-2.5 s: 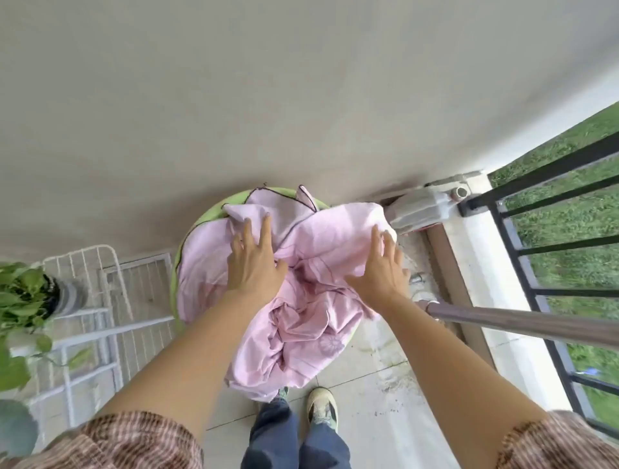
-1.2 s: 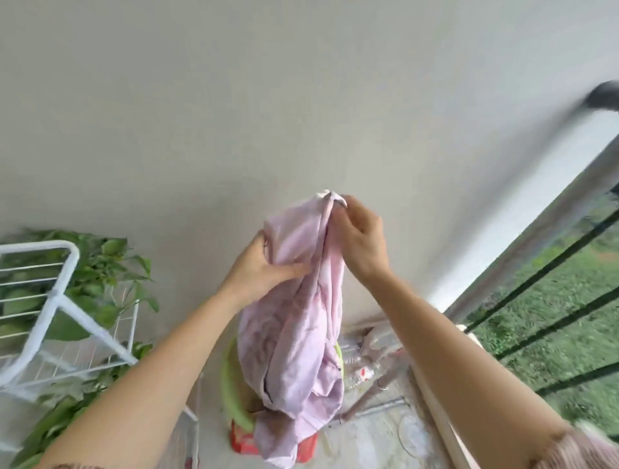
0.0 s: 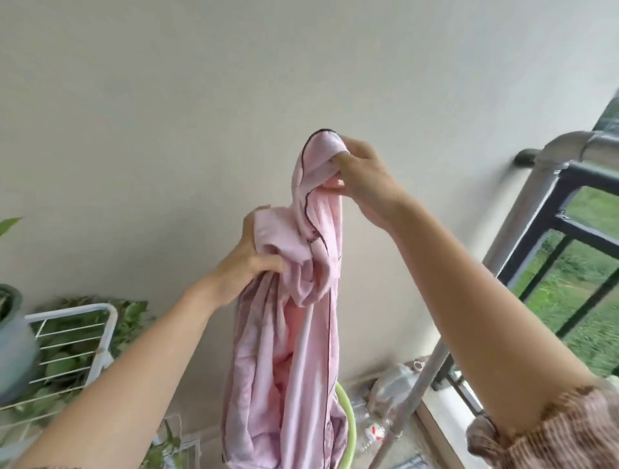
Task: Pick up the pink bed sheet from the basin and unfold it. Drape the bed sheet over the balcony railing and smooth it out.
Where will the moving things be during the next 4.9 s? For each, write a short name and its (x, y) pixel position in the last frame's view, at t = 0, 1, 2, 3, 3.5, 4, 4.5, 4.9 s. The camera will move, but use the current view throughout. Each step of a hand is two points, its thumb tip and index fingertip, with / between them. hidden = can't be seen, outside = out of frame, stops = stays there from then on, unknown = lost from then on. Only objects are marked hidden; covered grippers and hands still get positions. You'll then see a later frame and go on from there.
pink floral bed sheet: (290, 324) (282, 341) (292, 291) (349, 245) (364, 187) (524, 58) hidden outside
left hand: (294, 270)/(292, 223) (246, 213)/(240, 215) (305, 171)/(308, 178) (395, 198)/(386, 156) (369, 307)/(332, 282) (446, 30)/(458, 38) unknown
right hand: (333, 169)/(305, 163) (357, 215)/(346, 231) (291, 275)/(289, 237) (384, 144)/(385, 142) (464, 16)/outside outside unknown

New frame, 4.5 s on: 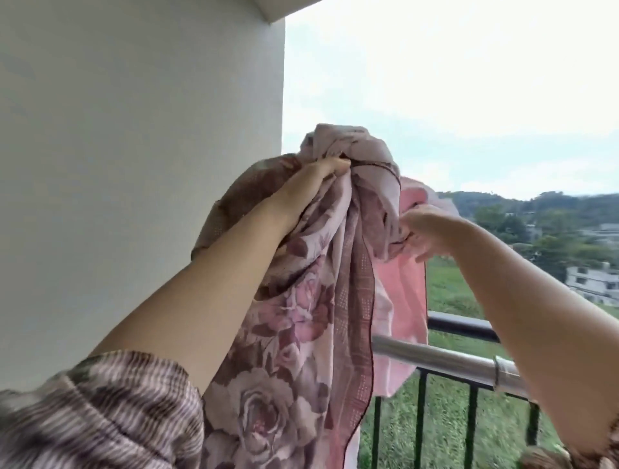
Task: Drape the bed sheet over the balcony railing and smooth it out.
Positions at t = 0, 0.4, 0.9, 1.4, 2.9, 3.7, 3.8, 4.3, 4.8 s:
pink floral bed sheet: (305, 300) (328, 423) outside outside outside outside (308, 459) outside (410, 468)
left hand: (353, 167)/(347, 188) (365, 288)/(360, 292) (244, 365)/(214, 343) (257, 334)/(244, 365) (258, 330)/(260, 318) (444, 412)/(431, 401) (500, 464)/(461, 459) (436, 376)/(442, 383) (364, 268)/(361, 281)
right hand: (399, 234)/(397, 237) (390, 301)/(382, 306) (349, 358)/(370, 356) (347, 357)/(347, 365) (415, 352)/(412, 383) (463, 403)/(446, 390) (472, 400)/(454, 383) (475, 355)/(485, 352) (576, 272)/(562, 289)

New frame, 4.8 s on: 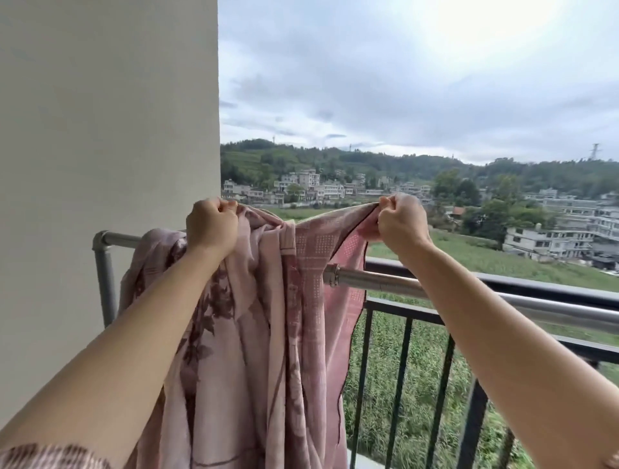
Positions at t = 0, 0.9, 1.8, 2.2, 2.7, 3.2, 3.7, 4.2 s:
pink floral bed sheet: (251, 334) (264, 348) (301, 354) (538, 444) outside (550, 443) (571, 454) (465, 397)
left hand: (230, 200)/(233, 211) (295, 242)/(304, 254) (461, 241)/(453, 280) outside (500, 296)/(430, 285) (411, 250)/(399, 251) (403, 261)/(403, 278) (288, 292)/(296, 308)
right hand: (381, 202)/(373, 215) (350, 247)/(338, 224) (455, 213)/(444, 225) outside outside outside outside (403, 265)/(399, 269)

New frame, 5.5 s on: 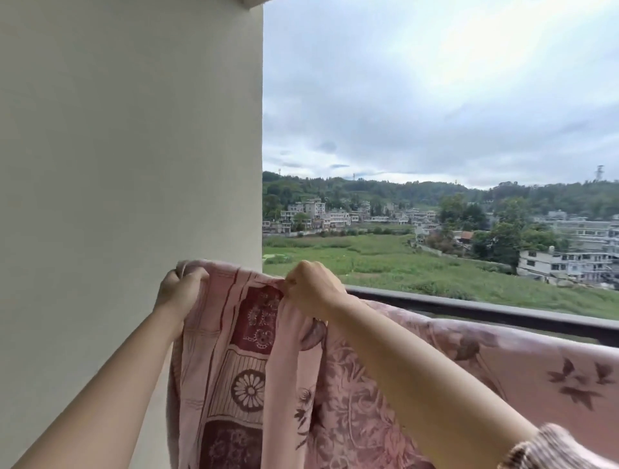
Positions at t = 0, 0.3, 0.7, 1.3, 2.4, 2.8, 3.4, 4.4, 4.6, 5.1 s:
pink floral bed sheet: (358, 387) (372, 419) outside outside hidden hidden hidden hidden hidden hidden
left hand: (208, 270)/(208, 267) (205, 285)/(180, 278) (516, 334)/(512, 310) outside unknown
right hand: (296, 284)/(300, 297) (309, 293)/(316, 301) (593, 331)/(585, 336) outside outside unknown

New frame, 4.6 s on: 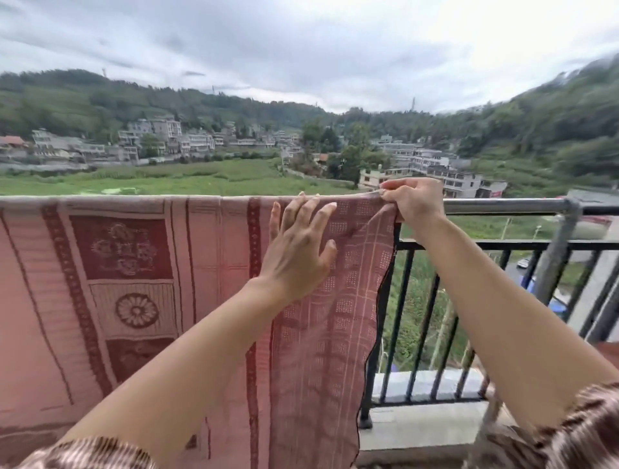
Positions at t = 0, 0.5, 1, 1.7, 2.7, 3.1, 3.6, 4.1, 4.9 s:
pink floral bed sheet: (155, 319) (237, 316) (304, 312) (354, 302) (572, 315) (578, 314) (567, 325) (565, 316) (112, 355)
left hand: (333, 239)/(332, 201) (397, 238)/(382, 209) (408, 226)/(384, 224) (433, 176)/(438, 196) (597, 205)/(604, 225) (593, 220)/(590, 239) (589, 228)/(586, 245) (597, 244)/(592, 259) (582, 235)/(582, 240)
right hand: (384, 196)/(380, 190) (404, 209)/(398, 201) (426, 195)/(408, 184) (398, 190)/(403, 204) (561, 183)/(558, 191) (564, 214)/(546, 216) (540, 226)/(532, 234) (549, 214)/(537, 223) (599, 184)/(599, 178)

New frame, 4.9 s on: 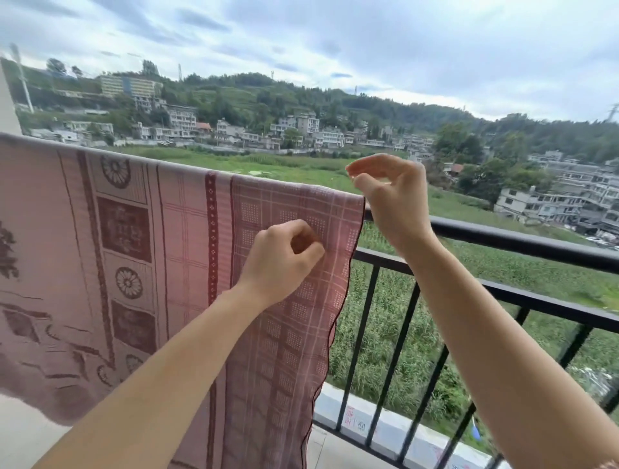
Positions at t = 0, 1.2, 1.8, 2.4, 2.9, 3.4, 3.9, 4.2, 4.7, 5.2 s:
pink floral bed sheet: (145, 295) (145, 295) (145, 295) outside outside outside outside outside outside outside
left hand: (319, 244)/(318, 250) outside outside outside outside outside outside outside outside outside
right hand: (358, 178)/(347, 166) outside outside outside outside outside outside outside outside outside

